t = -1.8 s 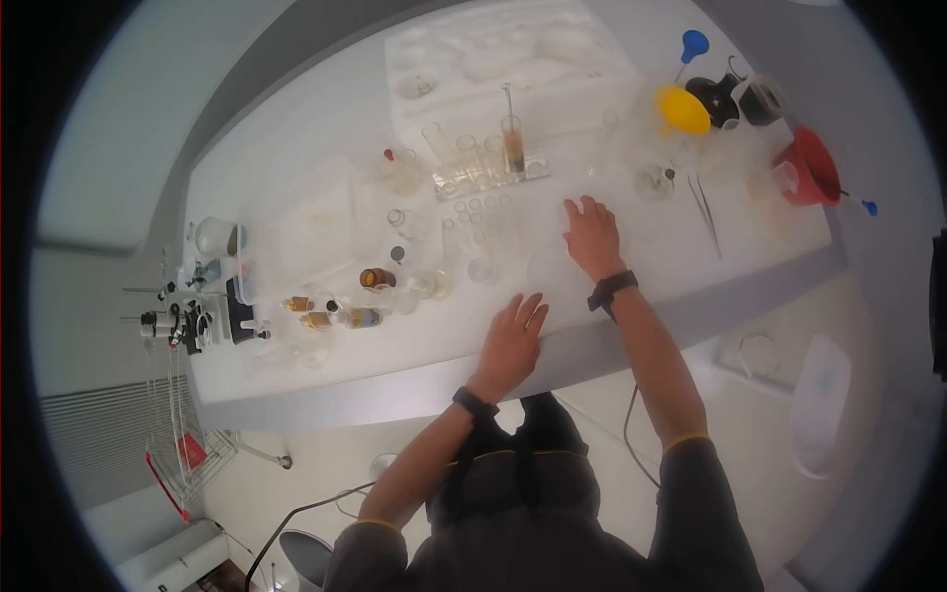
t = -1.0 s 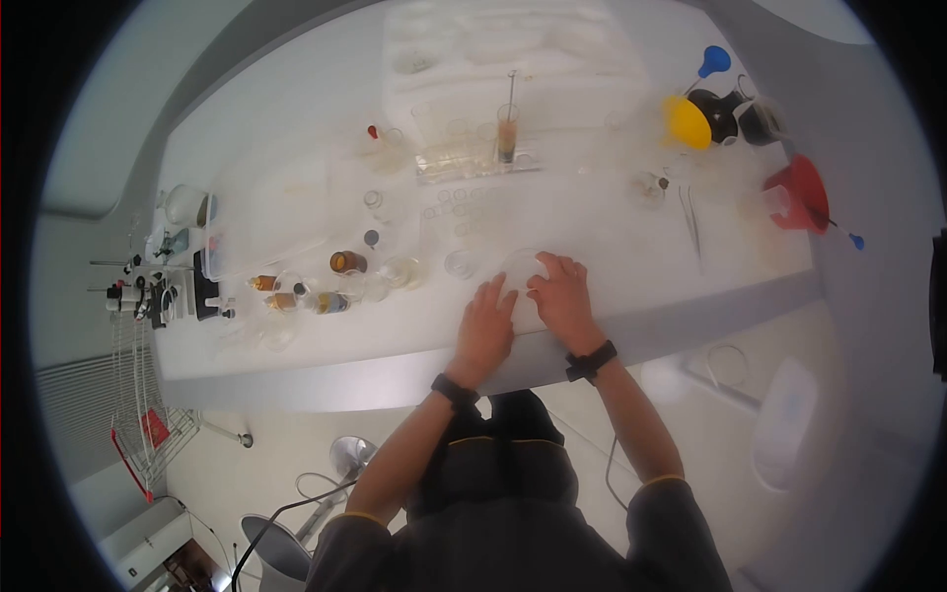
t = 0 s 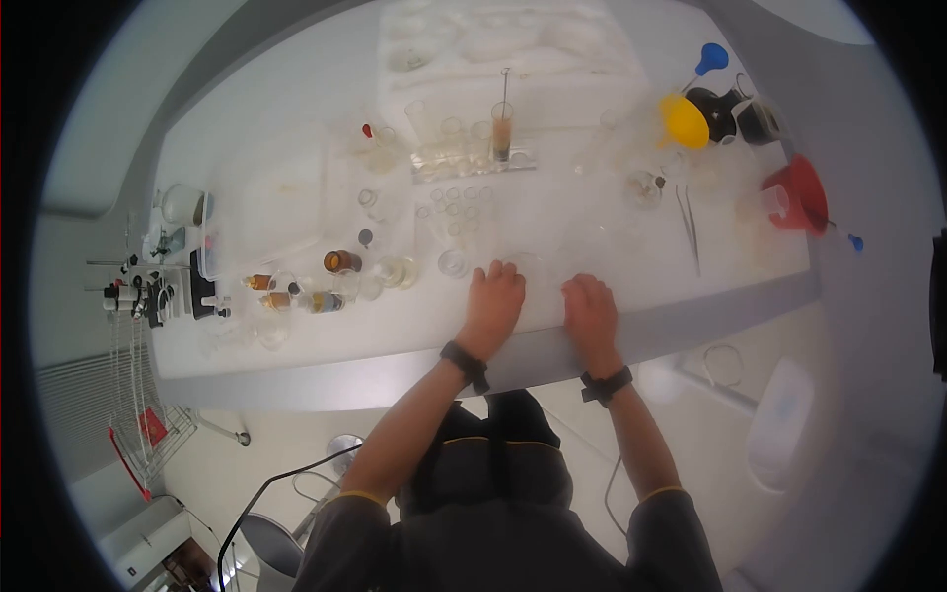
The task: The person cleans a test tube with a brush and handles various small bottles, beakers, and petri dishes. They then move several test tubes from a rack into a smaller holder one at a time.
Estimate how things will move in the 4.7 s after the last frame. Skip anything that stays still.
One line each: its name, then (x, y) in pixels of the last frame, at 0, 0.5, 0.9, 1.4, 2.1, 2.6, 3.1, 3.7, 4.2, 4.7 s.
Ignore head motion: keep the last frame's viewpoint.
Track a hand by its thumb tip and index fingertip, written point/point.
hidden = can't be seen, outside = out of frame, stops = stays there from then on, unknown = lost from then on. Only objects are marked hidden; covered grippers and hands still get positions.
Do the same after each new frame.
small clear beaker: (453, 262) (453, 262) (453, 262) (453, 262) (453, 262) (453, 262) (453, 262) (455, 266) (566, 210) (563, 213)
clear petri dish lid: (584, 238) (586, 239) (588, 239) (632, 248) (578, 278) (585, 237) (588, 242) hidden hidden hidden
left hand: (517, 293)/(512, 288) (512, 305)/(510, 301) (524, 302)/(523, 296) (525, 311)/(516, 290) (515, 303)/(514, 294) (524, 315)/(515, 293) (522, 308)/(520, 292) (436, 341)/(429, 326) (433, 338)/(422, 315) (420, 284)/(380, 267)
right hand: (568, 293)/(567, 286) (534, 306)/(529, 297) (604, 277)/(607, 265) (626, 261)/(628, 252) (576, 296)/(577, 288) (582, 261)/(583, 255) (584, 252)/(597, 235) (440, 276)/(444, 247) (542, 217)/(552, 189) (544, 225)/(563, 189)

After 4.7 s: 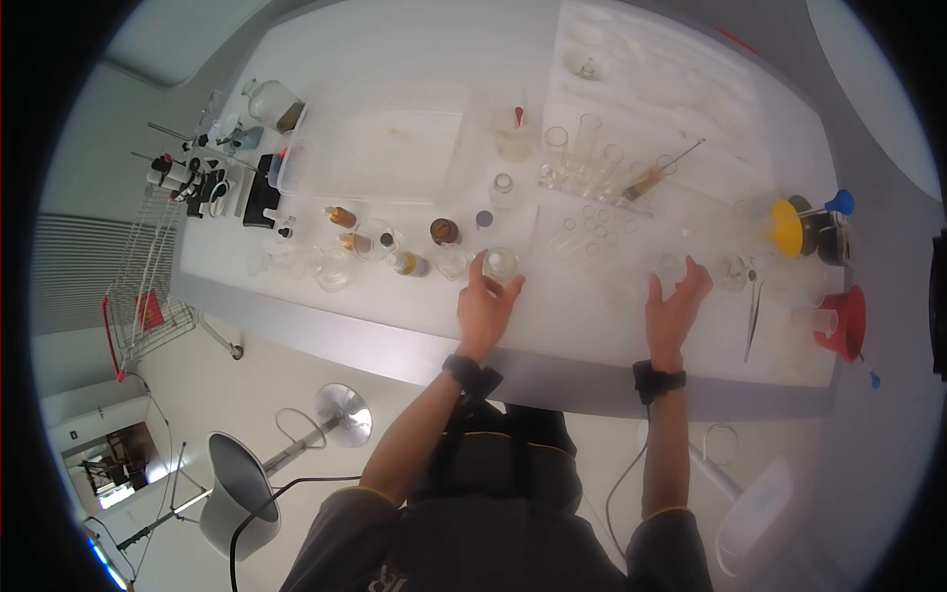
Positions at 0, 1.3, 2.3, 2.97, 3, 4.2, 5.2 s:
brown glass bottle: (444, 232) (444, 232) (444, 232) (443, 235) (444, 235) (460, 265) (460, 265)
white-capped bottle with blue label: (408, 263) (408, 263) (449, 269) (494, 261) stops
capped glass alcohol lamp: (500, 266) (578, 285) stops
clear glass beaker: (453, 263) (480, 269) (526, 274) stops
left hand: (521, 285)/(485, 252) (495, 282)/(463, 257) (465, 275)/(443, 259) (461, 248)/(430, 227) (461, 244)/(432, 225) (400, 261)/(382, 214) (351, 240)/(349, 233)
right hand: (655, 277)/(686, 255) (513, 347)/(523, 320) (505, 359)/(516, 335) (524, 364)/(535, 341) (523, 365)/(535, 342) (513, 367)/(527, 345) (536, 378)/(550, 360)

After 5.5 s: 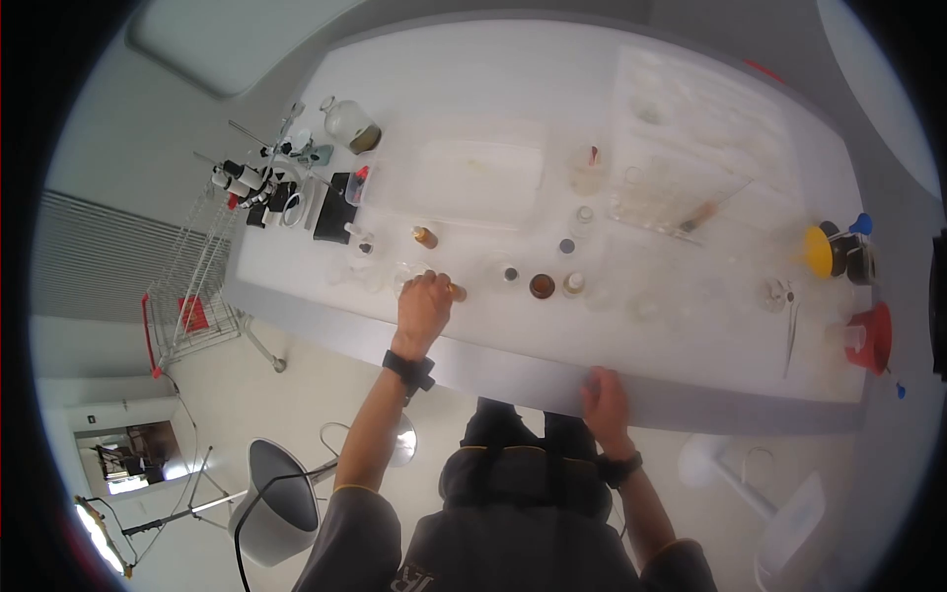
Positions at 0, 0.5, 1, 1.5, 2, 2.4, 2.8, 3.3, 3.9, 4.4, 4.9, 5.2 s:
small amber dropper bottle: (425, 237) (425, 237) (434, 244) (445, 251) (452, 263) stops
translucent plastic measuring cup: (848, 337) (848, 337) (848, 337) (848, 337) (848, 337) (848, 337) (848, 337) (848, 337) (848, 337) (848, 337) (836, 350) (827, 360)
left hand: (446, 288)/(444, 289) (466, 291)/(453, 280) (421, 230)/(410, 223) (440, 252)/(439, 244) (436, 273)/(442, 241) (582, 330)/(590, 318) (748, 384)/(758, 361) (780, 304)/(780, 288) (780, 300)/(774, 284) (790, 344)/(778, 346) (780, 367)/(768, 368) (752, 373)/(742, 374)
right hand: (584, 388)/(594, 370) (558, 379)/(567, 359) (530, 375)/(542, 354) (522, 375)/(536, 356) (571, 397)/(589, 382) (715, 398)/(730, 389) (783, 363)/(789, 360) (780, 370)/(785, 368) (814, 317)/(815, 317) (823, 355)/(834, 352) (819, 351)/(829, 344) (810, 364)/(820, 354)

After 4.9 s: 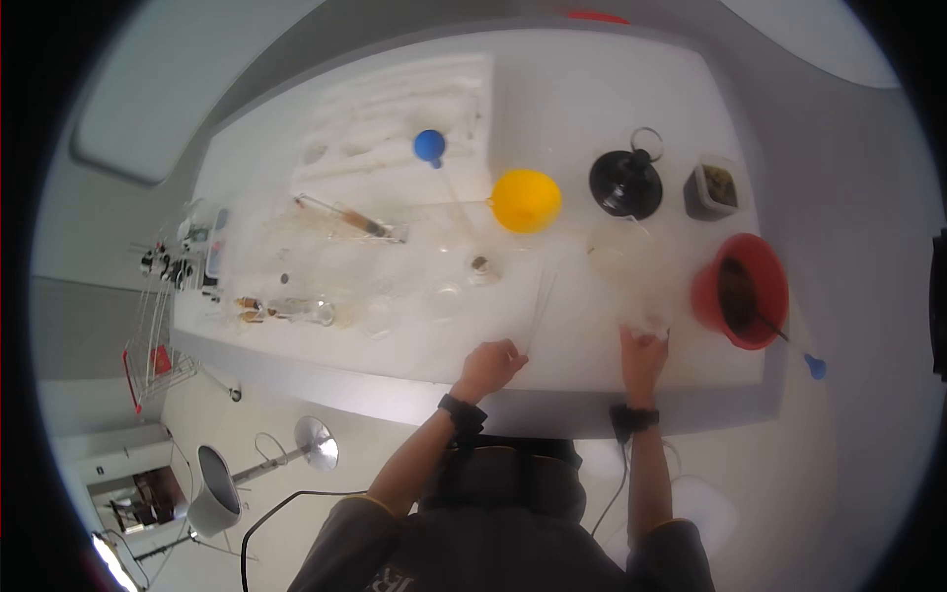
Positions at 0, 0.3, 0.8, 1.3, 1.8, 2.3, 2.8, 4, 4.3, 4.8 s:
clear bottle with black cap: (260, 307) (260, 307) (260, 307) (260, 307) (260, 307) (260, 307) (260, 307) (260, 307) (251, 305) (239, 296)
translucent plastic measuring cup: (647, 326) (625, 344) hidden hidden hidden hidden hidden hidden hidden hidden
round clear glass flask: hidden hidden hidden hidden hidden (240, 313) (229, 304) stops
small translucent plastic cup: hidden hidden hidden hidden hidden (216, 321) (208, 306) (193, 300) stops
left hand: (524, 359)/(513, 360) (475, 368)/(469, 369) (374, 375)/(370, 373) (270, 420)/(272, 416) (238, 394)/(236, 388) (220, 332)/(213, 320) (219, 317)/(214, 300) (259, 320)/(243, 307) (257, 318)/(246, 303) (250, 311)/(242, 293)
right hand: (620, 330)/(648, 317) (605, 349)/(630, 333) (565, 402)/(587, 391) (317, 414)/(314, 406) (258, 380)/(253, 365) (243, 335)/(244, 310) (231, 322)/(231, 299) (273, 336)/(283, 311) (265, 330)/(276, 305) (253, 314)/(265, 294)

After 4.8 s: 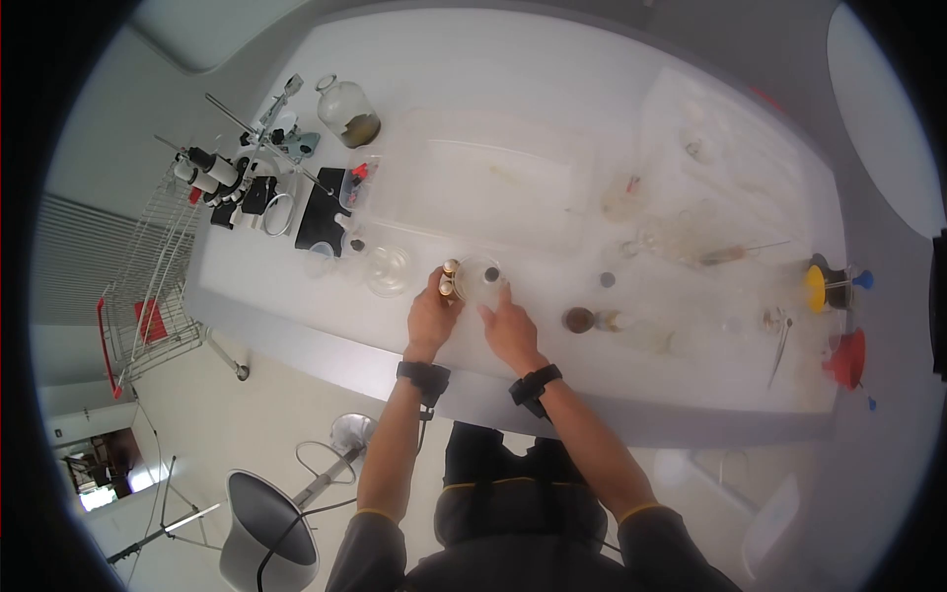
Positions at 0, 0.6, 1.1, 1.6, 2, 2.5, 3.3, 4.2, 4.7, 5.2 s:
brown glass bottle: (579, 320) (579, 320) (579, 320) (547, 320) (517, 304) stops
white-capped bottle with blue label: (611, 320) (611, 320) (611, 320) (611, 320) (611, 320) (591, 334) (481, 320) stops
capped glass alcohol lamp: (666, 340) (666, 340) (666, 340) (661, 340) (658, 337) (648, 338) (560, 341) (541, 333) stops
clear glass beaker: hidden (640, 335) (640, 335) (640, 335) (640, 335) (640, 335) (640, 335) (563, 301) stops
left hand: (462, 300)/(445, 266) (464, 347)/(448, 330) (590, 340)/(572, 306) (560, 329)/(542, 305) (540, 336)/(511, 322) (601, 345)/(594, 318) (494, 331)/(469, 316) (548, 352)/(523, 331) (594, 389)/(582, 369) (614, 378)/(610, 356)
right hand: (481, 309)/(507, 279) (597, 396)/(606, 384) (660, 360)/(690, 339) (650, 352)/(672, 332) (647, 350)/(670, 328) (635, 352)/(658, 330) (550, 355)/(571, 332) (568, 334)/(580, 296) (637, 337)/(647, 318) (650, 369)/(653, 357)

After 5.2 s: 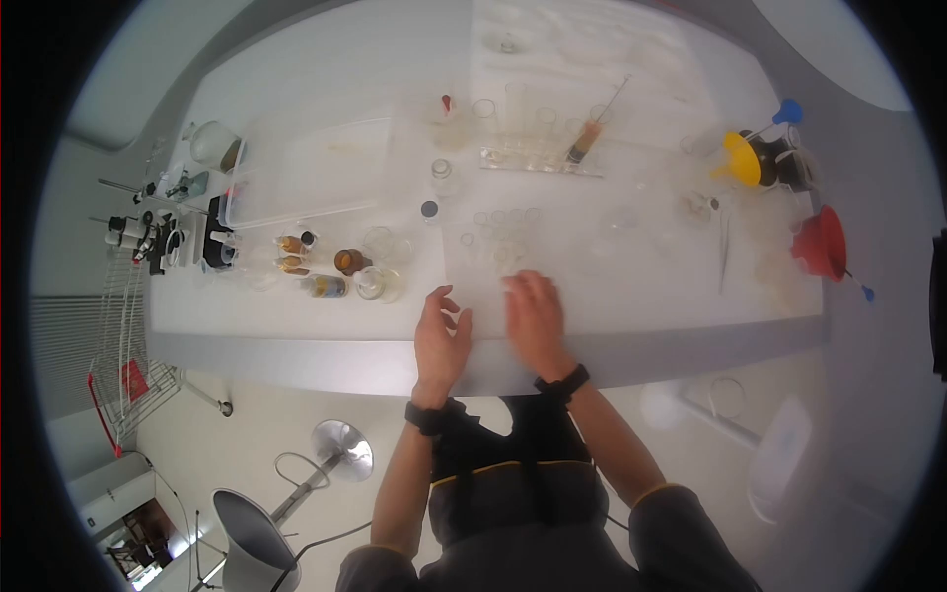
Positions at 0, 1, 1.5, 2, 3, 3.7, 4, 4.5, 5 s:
clear glass test tube: (468, 243) (466, 241) (461, 249) (489, 267) (551, 300) hidden hidden hidden hidden
clear glass test tube: (533, 222) (525, 223) (561, 210) (517, 258) (582, 292) (576, 272) hidden hidden hidden
left hand: (466, 314)/(450, 290) (472, 250)/(467, 235) (469, 254)/(459, 238) (500, 271)/(487, 254) (560, 284)/(554, 288) (564, 276)/(547, 260) (563, 280)/(544, 253) (561, 285)/(552, 249) (550, 294)/(549, 265)
right hand: (509, 296)/(507, 280) (524, 234)/(522, 217) (540, 227)/(540, 218) (508, 260)/(519, 246) (569, 298)/(572, 290) (576, 282)/(583, 267) (577, 281)/(590, 260) (571, 295)/(587, 267) (552, 296)/(571, 260)

